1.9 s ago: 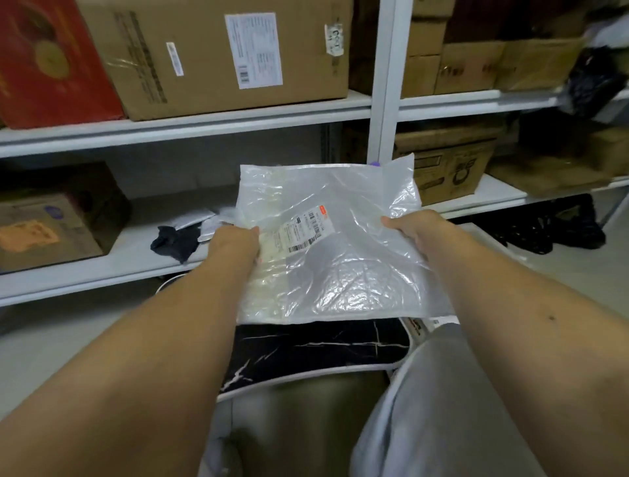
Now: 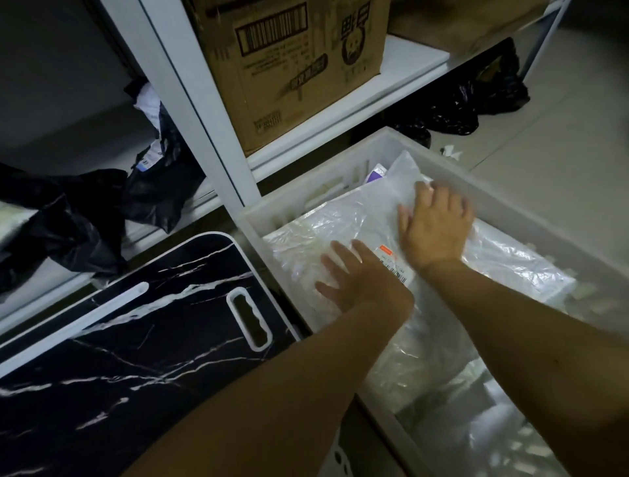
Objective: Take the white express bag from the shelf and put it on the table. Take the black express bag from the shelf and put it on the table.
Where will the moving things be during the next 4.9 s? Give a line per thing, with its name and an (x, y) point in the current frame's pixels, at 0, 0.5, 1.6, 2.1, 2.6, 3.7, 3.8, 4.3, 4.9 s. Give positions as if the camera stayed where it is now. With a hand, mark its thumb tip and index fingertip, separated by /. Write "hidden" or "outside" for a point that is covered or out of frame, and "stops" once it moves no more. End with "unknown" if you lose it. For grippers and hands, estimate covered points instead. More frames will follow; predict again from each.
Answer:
large white bubble mailer: (408, 270) (407, 279) (414, 272) (414, 241) stops
plain black express bag: (64, 216) (64, 216) (64, 216) (64, 216) (64, 216) outside outside (26, 458) (9, 476)
left hand: (395, 282)/(346, 238) (411, 341)/(361, 286) (389, 318)/(374, 301) (274, 294)/(274, 280) outside outside outside outside outside
right hand: (403, 206)/(421, 189) (365, 269)/(381, 230) (382, 294)/(381, 268) (330, 256)/(338, 255) (56, 309)/(73, 301) outside outside outside outside

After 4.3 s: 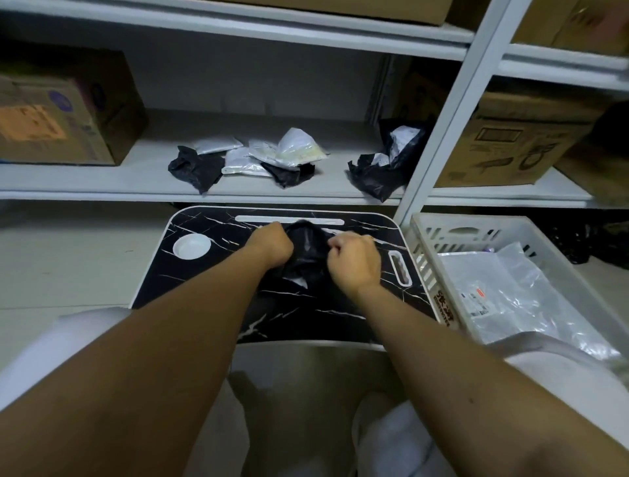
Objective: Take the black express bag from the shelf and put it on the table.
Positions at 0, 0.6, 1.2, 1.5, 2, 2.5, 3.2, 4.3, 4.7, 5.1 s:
plain black express bag: (307, 254) (276, 261) (267, 269) (274, 274) (288, 272) (298, 271) (293, 273) (302, 271) (308, 275) (306, 280)
left hand: (279, 239)/(277, 239) (285, 256)/(283, 232) (269, 293)/(265, 261) (275, 277)/(246, 265) (256, 277)/(251, 278) (252, 278)/(248, 279) (252, 294)/(240, 284) (285, 279)/(276, 254) (297, 272)/(274, 250) (298, 257)/(290, 241)
right hand: (338, 245)/(327, 240) (287, 261)/(288, 240) (268, 282)/(270, 267) (312, 265)/(313, 266) (321, 263)/(322, 272) (347, 262)/(348, 282) (337, 269)/(356, 282) (326, 248)/(339, 248) (345, 242)/(349, 249) (314, 236)/(318, 225)

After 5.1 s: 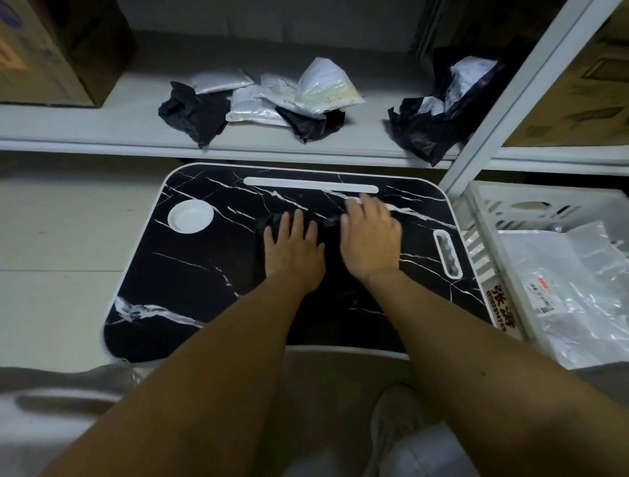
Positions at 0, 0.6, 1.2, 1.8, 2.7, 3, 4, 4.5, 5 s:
plain black express bag: (329, 264) (328, 259) (330, 267) (333, 269) (335, 267) (341, 277) (324, 273) (333, 261) (333, 261)
left hand: (321, 239)/(311, 216) (279, 219)/(261, 195) (298, 208)/(288, 211) (331, 230)/(316, 219) (338, 216)/(325, 205) (318, 211)/(313, 204) (295, 241)/(276, 216) (319, 265)/(310, 238) (323, 247)/(316, 218)
right hand: (343, 214)/(348, 198) (384, 211)/(400, 219) (405, 210)/(401, 218) (347, 232)/(361, 216) (371, 244)/(373, 251) (393, 241)/(401, 255) (353, 251)/(367, 234) (328, 267)/(335, 243) (328, 243)/(332, 225)

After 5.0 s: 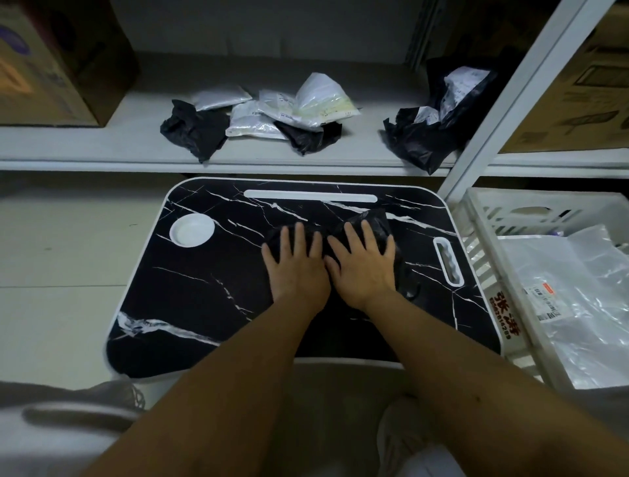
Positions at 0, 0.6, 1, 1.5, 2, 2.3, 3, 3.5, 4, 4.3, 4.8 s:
plain black express bag: (332, 270) (335, 266) (354, 261) (358, 258) (360, 267) (360, 267) hidden hidden hidden hidden hidden
black express bag with white label: (420, 140) (420, 140) (420, 140) (421, 132) (385, 140) (388, 207) (345, 270) (341, 268) stops
left hand: (323, 257)/(314, 228) (317, 251)/(308, 238) (340, 211)/(336, 194) (349, 220)/(343, 207) (354, 164)/(342, 182) (355, 195)/(361, 206) (328, 267)/(324, 231) (330, 266)/(320, 259) (337, 264)/(326, 240) (318, 239)/(301, 238) (294, 219)/(281, 221)
right hand: (328, 253)/(331, 235) (335, 248)/(346, 238) (404, 190)/(412, 179) (428, 179)/(439, 146) (420, 166)/(422, 143) (342, 254)/(343, 237) (325, 289)/(329, 256) (342, 275)/(344, 276) (345, 262)/(344, 243) (353, 253)/(352, 255) (377, 218)/(381, 235)

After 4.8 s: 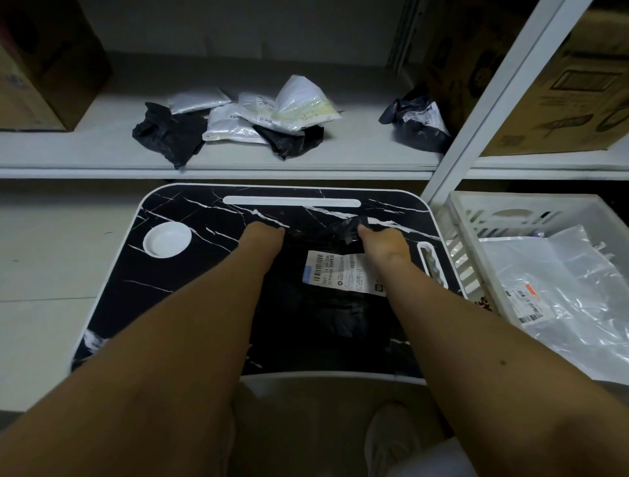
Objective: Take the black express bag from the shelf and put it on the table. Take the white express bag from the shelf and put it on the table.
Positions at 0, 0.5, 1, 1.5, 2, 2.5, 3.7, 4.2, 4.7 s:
black express bag with white label: (324, 280) (320, 282) (316, 279) (315, 284) (313, 284) (315, 268) (325, 266) (321, 288) (321, 288)
small white express bag with yellowish end: (304, 103) (304, 103) (304, 103) (304, 103) (304, 103) (304, 103) (304, 103) (304, 103) (302, 89)
left hand: (275, 227)/(262, 229) (257, 214)/(234, 219) (306, 273)/(294, 253) (315, 291)/(313, 261) (316, 321)/(293, 272) (266, 268)/(259, 258) (311, 207)/(297, 216) (277, 180)/(274, 167) (277, 190)/(275, 180)
right hand: (360, 224)/(364, 241) (384, 223)/(398, 225) (324, 275)/(333, 255) (317, 289)/(321, 264) (321, 316)/(325, 280) (374, 256)/(372, 248) (355, 209)/(359, 211) (336, 152)/(324, 138) (326, 137)/(314, 105)

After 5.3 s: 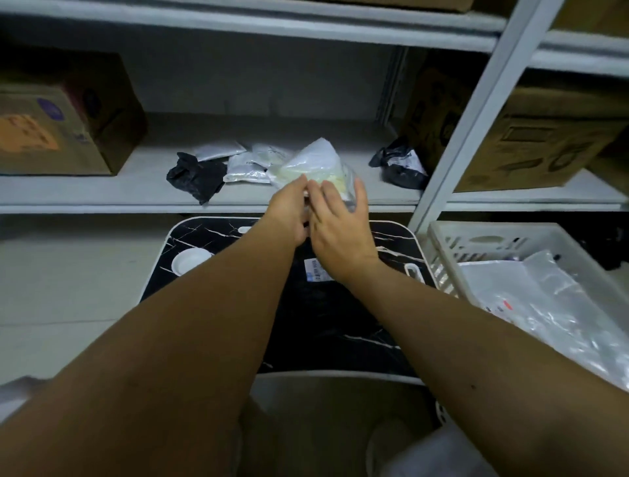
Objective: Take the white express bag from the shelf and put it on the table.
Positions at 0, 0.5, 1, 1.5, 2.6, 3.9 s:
small white express bag with yellowish end: (314, 169) (328, 254) (327, 274) (327, 280) (319, 277) (319, 287)
left hand: (308, 174)/(323, 188) (289, 259)/(292, 263) (320, 256)/(315, 236) (325, 296)/(319, 265) (240, 283)/(226, 278) (312, 280)/(296, 260)
right hand: (312, 228)/(309, 199) (390, 249)/(400, 261) (324, 261)/(326, 242) (327, 290)/(328, 270) (332, 308)/(334, 303) (317, 276)/(327, 258)

